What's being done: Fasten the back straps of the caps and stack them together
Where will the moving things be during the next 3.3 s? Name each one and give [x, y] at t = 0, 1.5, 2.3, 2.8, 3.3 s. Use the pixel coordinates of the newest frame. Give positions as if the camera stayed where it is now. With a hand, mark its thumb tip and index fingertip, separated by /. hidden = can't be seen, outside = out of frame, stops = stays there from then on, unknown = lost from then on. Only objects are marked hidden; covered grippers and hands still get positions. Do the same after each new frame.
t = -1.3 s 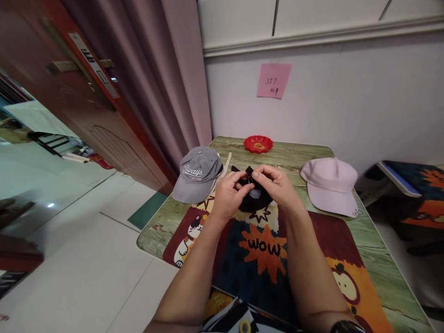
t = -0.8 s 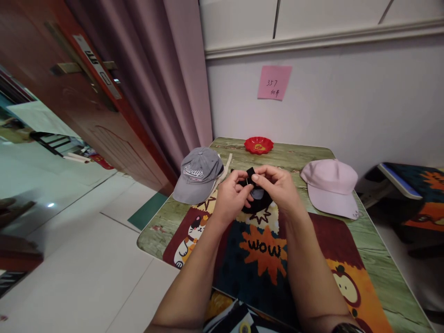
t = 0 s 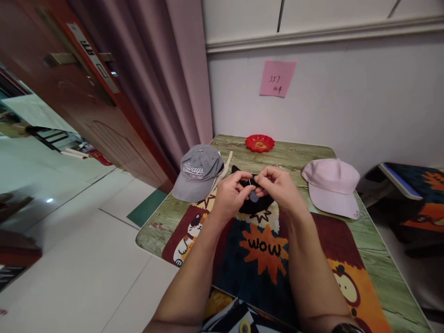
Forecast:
left hand: [252, 187]/[252, 180] [251, 187]/[255, 182] [250, 187]/[256, 182] [248, 182]/[243, 173] [236, 179]/[235, 170]
right hand: [252, 177]/[259, 183] [251, 185]/[257, 185] [251, 182]/[255, 184] [244, 189]/[244, 179] [245, 186]/[245, 179]

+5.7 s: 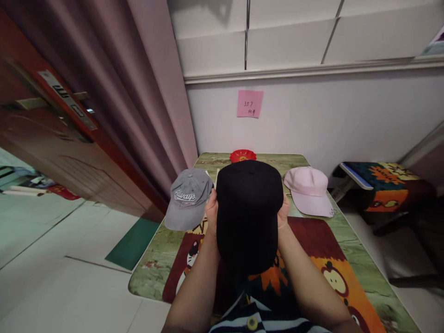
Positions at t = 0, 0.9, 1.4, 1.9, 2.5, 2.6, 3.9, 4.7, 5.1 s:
black cap: [249, 211] [311, 167] [309, 185] [311, 186] [316, 194] stops
gray cap with 'Always' lettering: [189, 198] [189, 198] [189, 198] [189, 198] [189, 198] [182, 199] [259, 228] [247, 209] [249, 216]
left hand: [215, 188]/[230, 183] [248, 219]/[251, 222] [251, 220]/[251, 222] [250, 222]/[251, 223] [226, 205]/[220, 198] [205, 187]/[196, 180] [239, 204]/[236, 202] [244, 197]/[240, 195] [250, 201]/[249, 204]
right hand: [276, 189]/[257, 187] [330, 195]/[333, 185] [322, 199]/[325, 195] [330, 198]/[341, 198] [292, 200]/[320, 189] [281, 192]/[306, 179] [266, 195]/[261, 184] [279, 178]/[272, 181] [251, 200]/[253, 202]

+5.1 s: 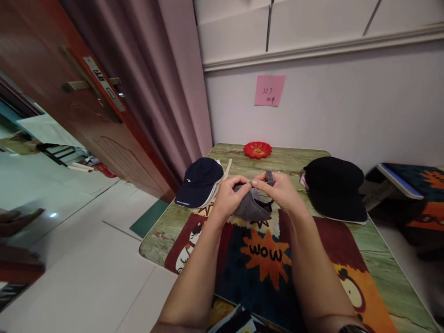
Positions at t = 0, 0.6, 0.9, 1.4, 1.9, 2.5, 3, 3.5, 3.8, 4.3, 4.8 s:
left hand: [252, 185]/[251, 188] [255, 186]/[254, 181] [251, 184]/[247, 179] stops
right hand: [252, 182]/[256, 186] [257, 176]/[259, 177] [263, 173]/[262, 177] [253, 177]/[257, 183] [254, 181]/[256, 185] [251, 180]/[255, 187] [250, 179]/[254, 187] [249, 181]/[252, 188] stops

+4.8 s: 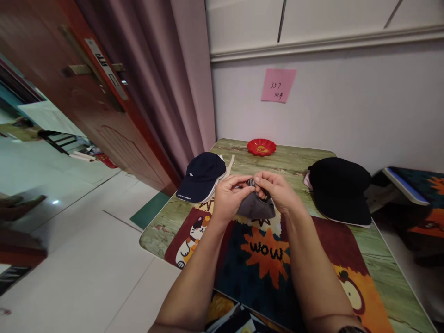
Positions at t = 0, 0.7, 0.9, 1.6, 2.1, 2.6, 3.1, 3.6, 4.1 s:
left hand: [255, 188]/[253, 179] [256, 187]/[251, 179] [254, 186]/[253, 178] [251, 187]/[247, 174] [240, 187]/[236, 172] [244, 180]/[244, 185] [251, 184]/[242, 186] [251, 188]/[245, 180] [255, 187]/[250, 180]
right hand: [252, 178]/[255, 185] [251, 181]/[253, 186] [251, 181]/[253, 185] [248, 184]/[247, 181] [246, 189]/[243, 185] [245, 192]/[244, 185] [250, 186]/[246, 184] [252, 183]/[248, 182] [257, 174]/[257, 180]

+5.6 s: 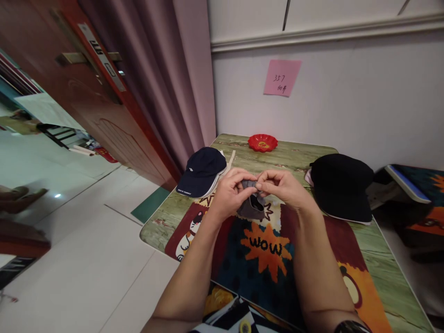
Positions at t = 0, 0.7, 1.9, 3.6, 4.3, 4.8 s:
gray cap with 'Always' lettering: [251, 202] [249, 202] [250, 199] [256, 177] [254, 190] [375, 111]
left hand: [257, 189]/[257, 181] [253, 186]/[248, 179] [246, 182]/[241, 186] [232, 148]/[241, 161] [226, 158]/[239, 158] [256, 198]/[255, 201]
right hand: [256, 188]/[259, 187] [248, 192]/[245, 177] [256, 183]/[260, 192] unknown

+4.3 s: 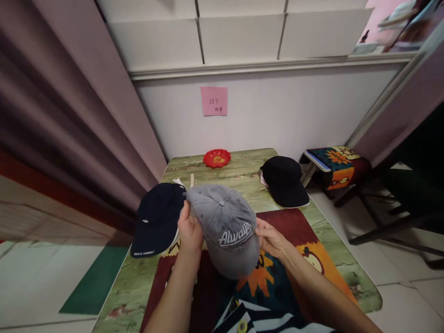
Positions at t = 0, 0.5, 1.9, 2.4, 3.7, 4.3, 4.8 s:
gray cap with 'Always' lettering: [227, 228] [288, 137] hidden [283, 186] stops
navy blue cap: [157, 218] [157, 218] [157, 218] [167, 218] [222, 234] [238, 217] [213, 218]
left hand: [188, 199]/[202, 194] [230, 225]/[230, 227] [215, 224]/[213, 221] [157, 199]/[154, 198] [195, 212]/[212, 223] [210, 205]/[208, 201] [201, 198]/[202, 197]
right hand: [257, 229]/[247, 222] [310, 139]/[307, 135] unknown

